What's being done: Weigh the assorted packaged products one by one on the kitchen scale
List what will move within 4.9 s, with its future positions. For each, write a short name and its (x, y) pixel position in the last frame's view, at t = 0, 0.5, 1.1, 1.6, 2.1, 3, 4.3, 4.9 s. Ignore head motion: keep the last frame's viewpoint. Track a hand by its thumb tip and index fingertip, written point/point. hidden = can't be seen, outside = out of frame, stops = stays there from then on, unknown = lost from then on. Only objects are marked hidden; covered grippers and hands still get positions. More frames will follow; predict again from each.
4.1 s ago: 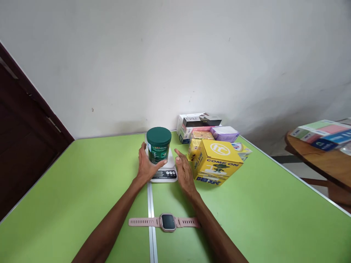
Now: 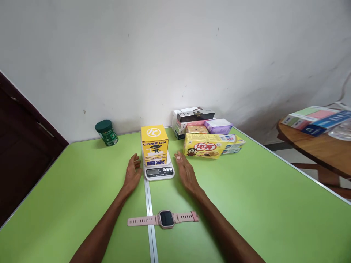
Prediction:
tall yellow COME ON box: (155, 145) (155, 145) (155, 145) (136, 141) (85, 149) (92, 133) stops
flat yellow puff snack box: (205, 146) (205, 146) (205, 146) (205, 146) (205, 146) (205, 146) (205, 143) (157, 148)
left hand: (140, 168)/(136, 154) (139, 169)/(139, 159) (167, 157)/(142, 143) (149, 151)/(126, 143) (96, 152)/(77, 151) (103, 139)/(88, 136) (198, 148)/(191, 137) (151, 154)/(145, 144)
right hand: (178, 155)/(174, 151) (181, 158)/(174, 157) (175, 154)/(165, 146) (150, 157)/(145, 146) (137, 168)/(134, 158) (156, 173)/(154, 170) (226, 151)/(221, 146) (174, 159)/(172, 149)

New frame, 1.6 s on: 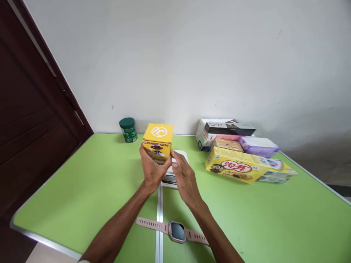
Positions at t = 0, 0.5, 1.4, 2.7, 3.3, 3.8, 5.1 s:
tall yellow COME ON box: (157, 142) (108, 140) (115, 127) stops
flat yellow puff snack box: (236, 167) (236, 167) (236, 167) (237, 162) (177, 154) (178, 155) (113, 145)
left hand: (170, 156)/(147, 143) (117, 145)/(101, 141) (124, 134)/(112, 129) (226, 165)/(218, 151) (170, 159)/(165, 148) (152, 157)/(149, 151) (114, 152)/(103, 147)
right hand: (172, 163)/(167, 150) (155, 169)/(153, 159) (174, 180)/(171, 176) (265, 177)/(259, 169) (196, 170)/(194, 159) (208, 170)/(202, 165) (118, 154)/(124, 146)

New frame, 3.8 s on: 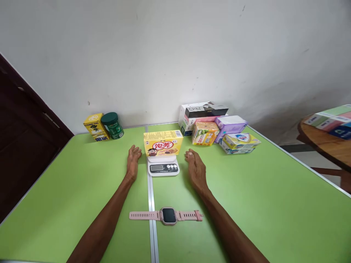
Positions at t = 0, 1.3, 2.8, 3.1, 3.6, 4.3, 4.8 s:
flat yellow puff snack box: (163, 144) (96, 145) (91, 141) stops
white and yellow soap pack: (240, 143) (240, 143) (240, 143) (240, 143) (237, 143) (223, 177) (227, 186)
left hand: (138, 150)/(135, 145) (98, 153)/(86, 149) (191, 166)/(183, 151) (230, 165)/(219, 149) (241, 151)/(230, 135) (214, 190)/(210, 167) (216, 195)/(215, 175)
right hand: (190, 154)/(186, 150) (102, 154)/(108, 145) (279, 145)/(269, 144) (277, 133)/(255, 132) (258, 136)/(242, 135) (240, 191)/(238, 160) (238, 199)/(232, 181)

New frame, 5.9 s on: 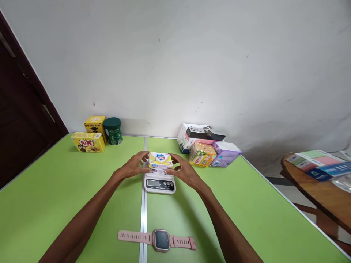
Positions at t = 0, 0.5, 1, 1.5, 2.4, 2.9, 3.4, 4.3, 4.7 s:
white and yellow soap pack: (161, 164) (160, 165) (160, 165) (160, 165) (159, 164) (120, 155) (115, 147) (112, 144) (112, 144)
left hand: (151, 171)/(152, 154) (143, 166)/(140, 162) (145, 170)/(142, 164) (149, 174)/(141, 159) (160, 178)/(147, 158) (122, 165)/(114, 152) (116, 155)/(108, 145) (114, 158)/(110, 152) (129, 162)/(126, 156)
right hand: (165, 170)/(167, 156) (187, 168)/(180, 168) (188, 170)/(178, 171) (190, 171)/(182, 166) (163, 167)/(165, 160) (122, 160)/(126, 153) unknown

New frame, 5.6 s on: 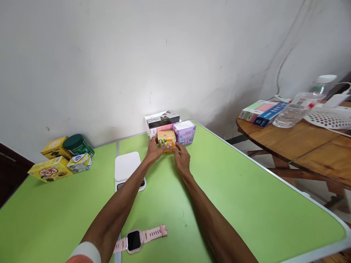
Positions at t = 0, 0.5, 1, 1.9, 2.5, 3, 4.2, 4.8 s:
orange wrapped pack: (167, 141) (167, 152) (129, 162) (127, 163) (125, 163) (102, 165) (49, 180) (50, 180)
left hand: (168, 148)/(160, 139) (172, 160)/(160, 148) (135, 169)/(124, 155) (109, 176)/(103, 168) (136, 170)/(114, 159) (117, 170)/(94, 165) (63, 181)/(31, 185) (171, 156)/(159, 142)
right hand: (175, 147)/(172, 144) (178, 157)/(171, 153) (139, 168)/(135, 160) (149, 164)/(149, 160) (136, 169)/(132, 159) (112, 181)/(112, 164) (123, 173)/(122, 168) (201, 134)/(199, 132)

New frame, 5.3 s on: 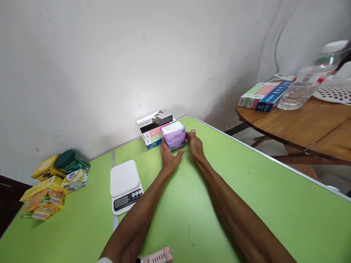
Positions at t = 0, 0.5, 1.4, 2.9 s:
purple and white soft pack: (174, 137) (166, 153) (120, 174) (68, 202)
left hand: (182, 150)/(163, 137) (173, 178)/(148, 156) (109, 197)/(99, 185) (72, 212)/(59, 207)
right hand: (194, 129)/(180, 133) (180, 159)/(171, 161) (144, 172)/(144, 169) (67, 217)/(76, 193)

